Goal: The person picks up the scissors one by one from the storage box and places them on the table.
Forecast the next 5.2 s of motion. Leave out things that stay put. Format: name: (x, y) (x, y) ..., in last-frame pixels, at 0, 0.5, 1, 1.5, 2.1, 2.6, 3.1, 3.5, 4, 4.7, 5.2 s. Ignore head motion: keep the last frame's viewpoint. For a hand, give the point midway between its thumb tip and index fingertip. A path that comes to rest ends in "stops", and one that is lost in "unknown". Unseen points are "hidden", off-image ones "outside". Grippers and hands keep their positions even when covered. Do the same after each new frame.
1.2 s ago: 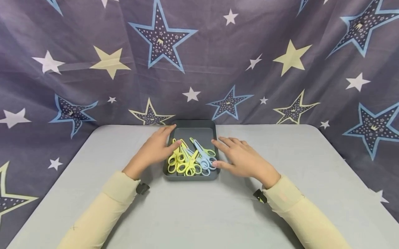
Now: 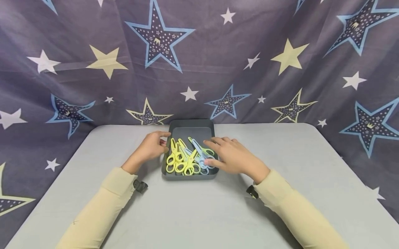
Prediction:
right hand: (199, 151) (194, 145) (190, 145) (188, 148) (191, 153) (198, 163) (195, 161) (191, 164) stops

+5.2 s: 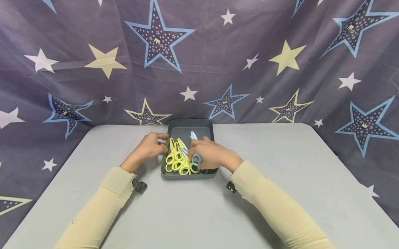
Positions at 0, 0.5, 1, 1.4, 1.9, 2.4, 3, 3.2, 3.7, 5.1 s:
light blue scissors: (197, 147) (205, 140) (218, 137) (226, 137) (229, 139) (225, 144) (223, 140) stops
right hand: (191, 164) (199, 154) (211, 151) (216, 151) (221, 151) (218, 154) (216, 151) (215, 149) (215, 146) (208, 137)

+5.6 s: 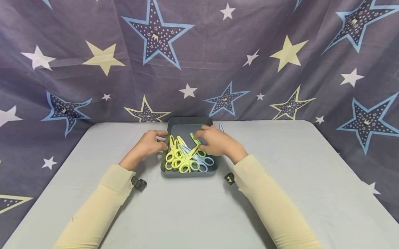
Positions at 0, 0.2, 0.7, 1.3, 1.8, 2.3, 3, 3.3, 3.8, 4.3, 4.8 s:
yellow scissors: (186, 159) (186, 159) (186, 159) (184, 160) (185, 158) (190, 156) (190, 154) (190, 154) (190, 153) (191, 153) (193, 148)
right hand: (192, 142) (186, 145) (173, 153) (172, 165) (179, 162) (184, 159) stops

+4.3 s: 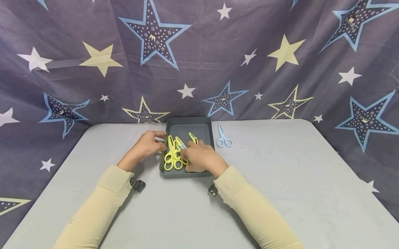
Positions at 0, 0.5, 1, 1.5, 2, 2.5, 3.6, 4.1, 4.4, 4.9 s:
yellow scissors: (190, 153) (192, 149) (201, 137) (217, 128) (232, 127) (238, 129) (237, 135) stops
right hand: (182, 165) (181, 162) (189, 151) (205, 141) (218, 138) (227, 139) (227, 142) (226, 141) (221, 136) (207, 133)

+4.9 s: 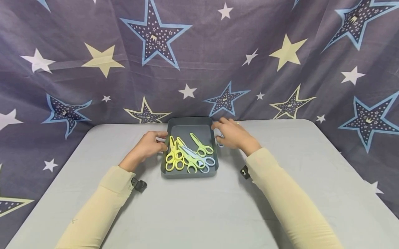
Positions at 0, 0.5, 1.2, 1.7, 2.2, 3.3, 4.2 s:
light green scissors: (200, 145) (200, 145) (198, 145) (198, 144) (197, 143) (194, 143) (194, 138)
right hand: (209, 133) (192, 140) (190, 152) (191, 153) (189, 151) (185, 152) (186, 153)

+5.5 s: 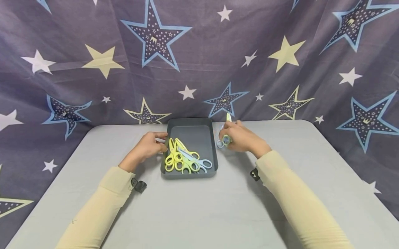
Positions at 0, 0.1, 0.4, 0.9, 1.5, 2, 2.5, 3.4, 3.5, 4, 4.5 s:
light green scissors: (229, 129) (233, 130) (243, 131) (256, 133) (259, 134) (256, 133) (254, 135) stops
right hand: (220, 144) (224, 144) (234, 145) (243, 145) (249, 143) (247, 143) (246, 143) (240, 137) (238, 137) (222, 138) (205, 145)

